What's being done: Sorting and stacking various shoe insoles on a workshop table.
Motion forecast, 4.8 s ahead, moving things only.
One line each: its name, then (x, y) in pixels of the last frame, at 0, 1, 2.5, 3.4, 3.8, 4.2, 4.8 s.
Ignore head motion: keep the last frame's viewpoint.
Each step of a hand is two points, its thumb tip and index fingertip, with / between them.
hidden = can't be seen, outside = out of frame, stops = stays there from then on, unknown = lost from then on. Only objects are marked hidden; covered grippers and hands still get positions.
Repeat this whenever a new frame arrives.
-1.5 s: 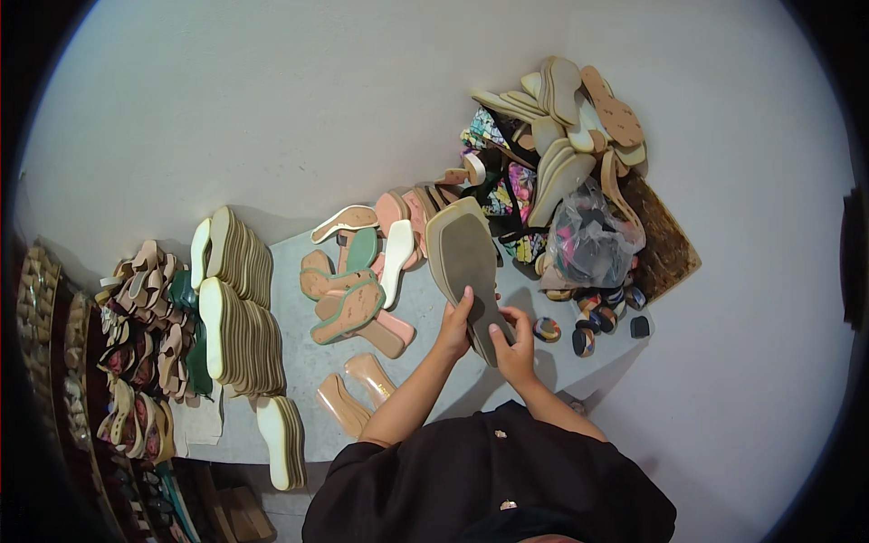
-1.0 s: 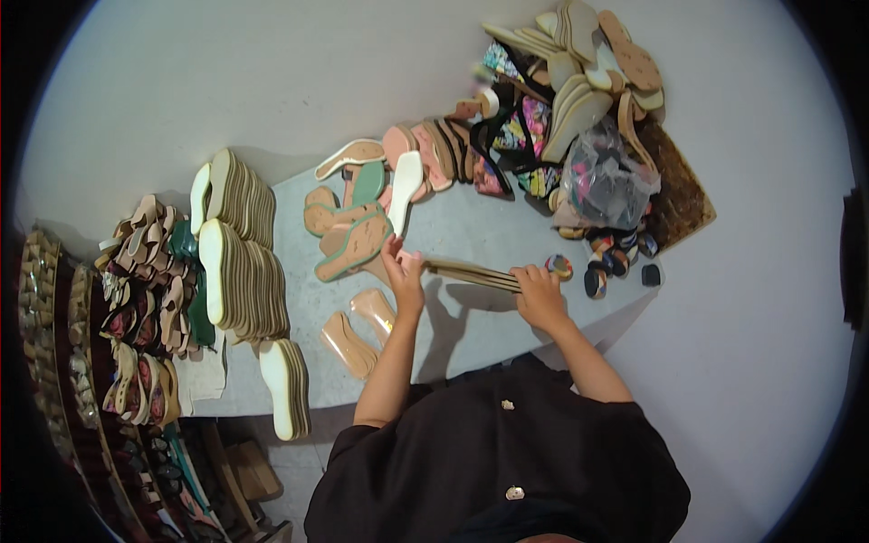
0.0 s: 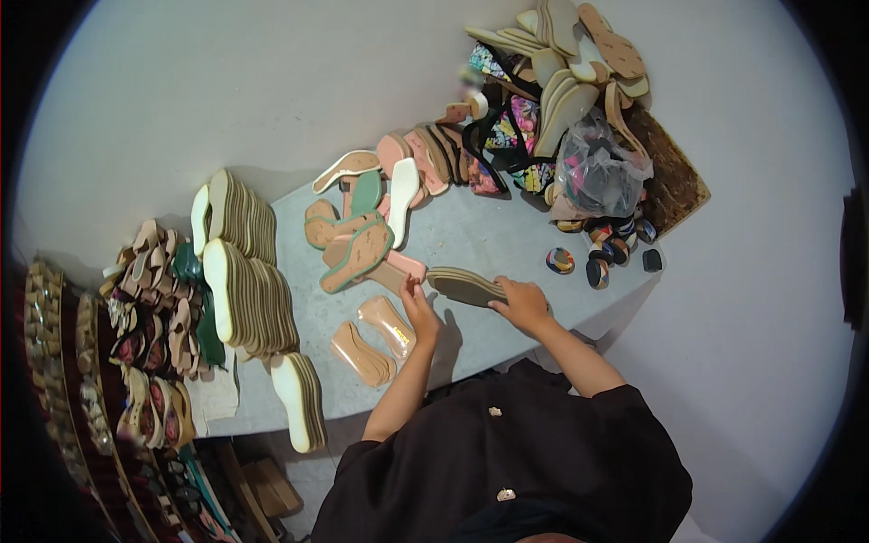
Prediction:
stack of beige insoles: (471, 288) (487, 296) (497, 295) (490, 310) (486, 304) stops
beige insole: (549, 67) (549, 67) (553, 93) (487, 294) (484, 303) (486, 297) (491, 298)
left hand: (418, 287)/(414, 275) (496, 272)/(489, 248) (499, 230)/(498, 222) (496, 319)/(491, 317) (472, 302)/(459, 296) (466, 276)/(448, 268) (493, 278)/(483, 255)
right hand: (493, 306)/(499, 286) (534, 257)/(537, 241) (572, 161)/(571, 135) (509, 330)/(510, 312) (502, 328)/(511, 303) (481, 277)/(499, 264) (523, 110)/(530, 88)

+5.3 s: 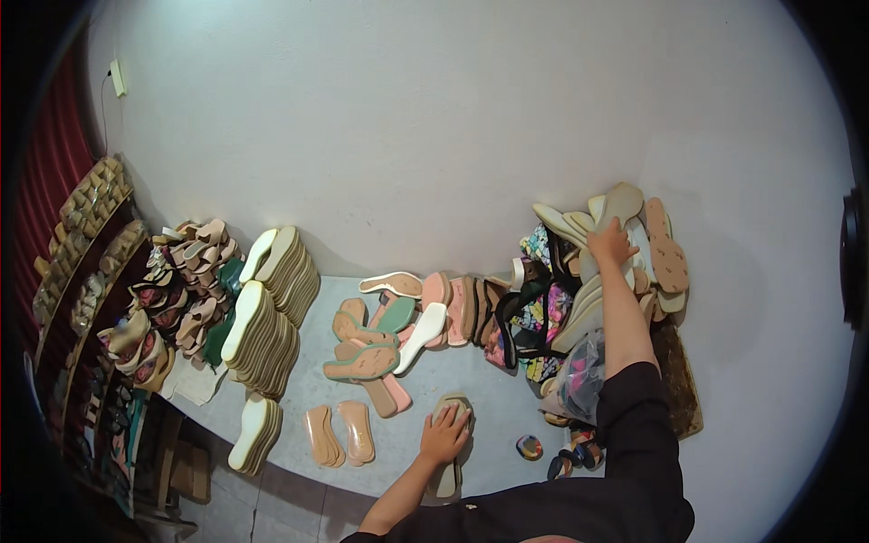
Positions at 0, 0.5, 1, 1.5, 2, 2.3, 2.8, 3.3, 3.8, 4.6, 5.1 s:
stack of beige insoles: (449, 448) (449, 448) (449, 448) (449, 448) (450, 440) (447, 446) (447, 446) (447, 446) (447, 444) (410, 458) (422, 459)
beige insole: (615, 217) (595, 252) (534, 354) (455, 442) (449, 438) (449, 442) (449, 442) hidden hidden hidden hidden
beige insole with pink printed side: hidden hidden (470, 347) (470, 347) (470, 347) (470, 347) (420, 398) (414, 451) (407, 454) hidden hidden
left hand: (467, 432)/(467, 411) (467, 428)/(466, 407) (467, 403)/(469, 384) (433, 433)/(433, 412) (439, 439)/(437, 415) (446, 451)/(454, 432) (446, 449)/(450, 428) (423, 437)/(413, 412) (448, 448)/(445, 425) (372, 423)/(370, 405) (385, 430)/(407, 428)
right hand: (593, 237)/(617, 219) (587, 283)/(605, 258) (513, 407)/(541, 381) (442, 480)/(464, 458) (434, 481)/(455, 459) (504, 403)/(528, 380) (523, 412)/(526, 407) (461, 477)/(468, 474) (449, 470)/(480, 459) (460, 480)/(457, 456) (459, 482)/(458, 452)

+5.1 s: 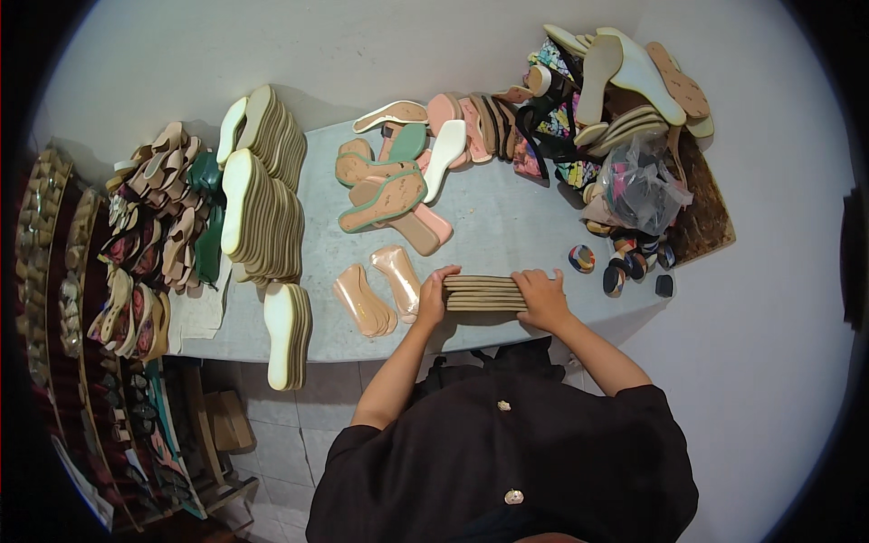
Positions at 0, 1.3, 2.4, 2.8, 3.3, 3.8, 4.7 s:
stack of beige insoles: (486, 293) (520, 297) (519, 291) (513, 289) (504, 298) (533, 323) (302, 413)
left hand: (434, 273)/(452, 266) (501, 311)/(491, 264) (485, 307)/(490, 269) (479, 307)/(484, 269) (481, 302)/(497, 271) (465, 313)/(446, 266) (320, 439)/(318, 401)
right hand: (522, 313)/(517, 277) (507, 314)/(505, 268) (578, 272)/(561, 254) (578, 269)/(565, 250) (509, 324)/(521, 286) (529, 360)/(548, 322) (326, 432)/(334, 401)

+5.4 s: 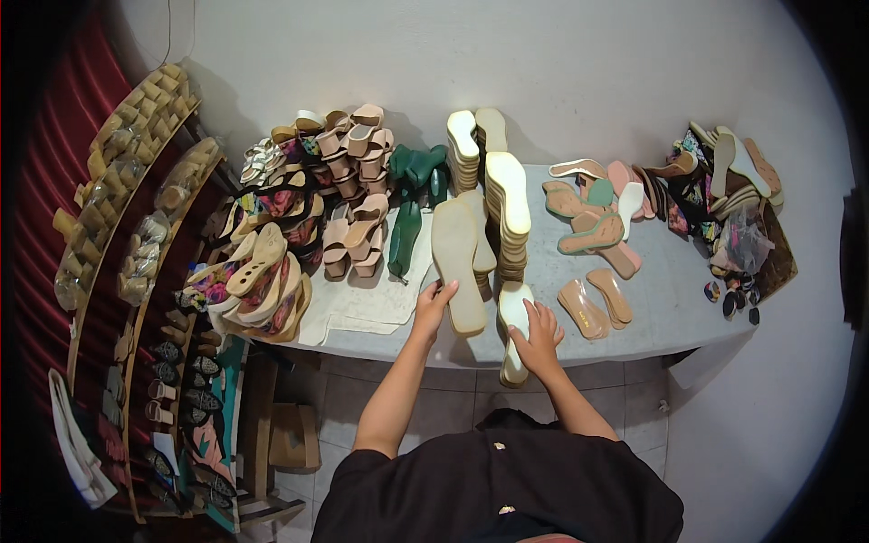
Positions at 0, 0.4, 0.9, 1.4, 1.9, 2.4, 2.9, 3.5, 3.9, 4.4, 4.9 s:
stack of beige insoles: (459, 266) (471, 221) (473, 224) (479, 224) (475, 223) (477, 223) (482, 225) (477, 217) stops
left hand: (454, 284)/(453, 281) (467, 233)/(471, 242) (468, 229)/(470, 241) (459, 228)/(465, 237) (451, 225)/(460, 231) (453, 216)/(469, 216) (460, 217)/(474, 220) (444, 233)/(440, 223) (533, 287)/(530, 264) (666, 318)/(663, 297) (686, 257)/(679, 242)

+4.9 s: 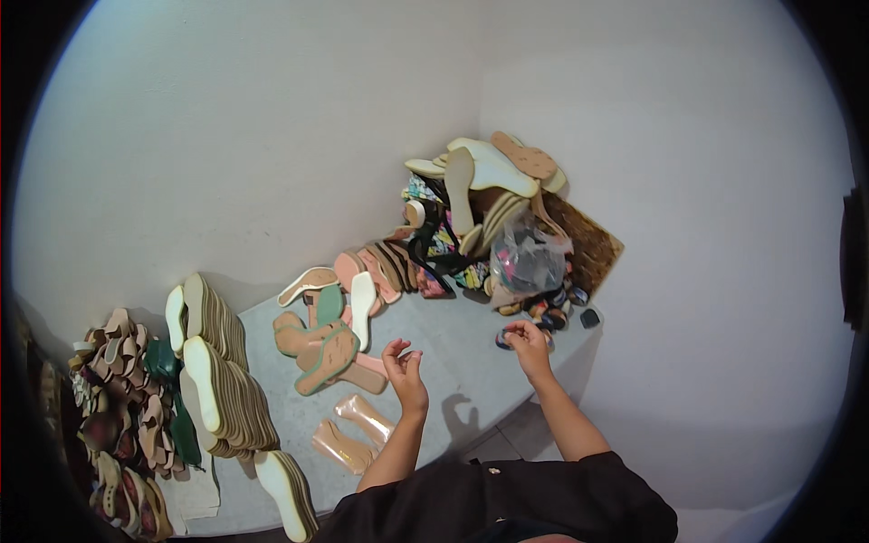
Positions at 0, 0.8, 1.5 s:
beige insole: (459, 190) (459, 193) (427, 324)
left hand: (414, 356)/(399, 341) (388, 335)/(382, 328) (435, 348)/(426, 342)
right hand: (507, 336)/(506, 330) (460, 223)/(472, 205) (487, 253)/(490, 240)

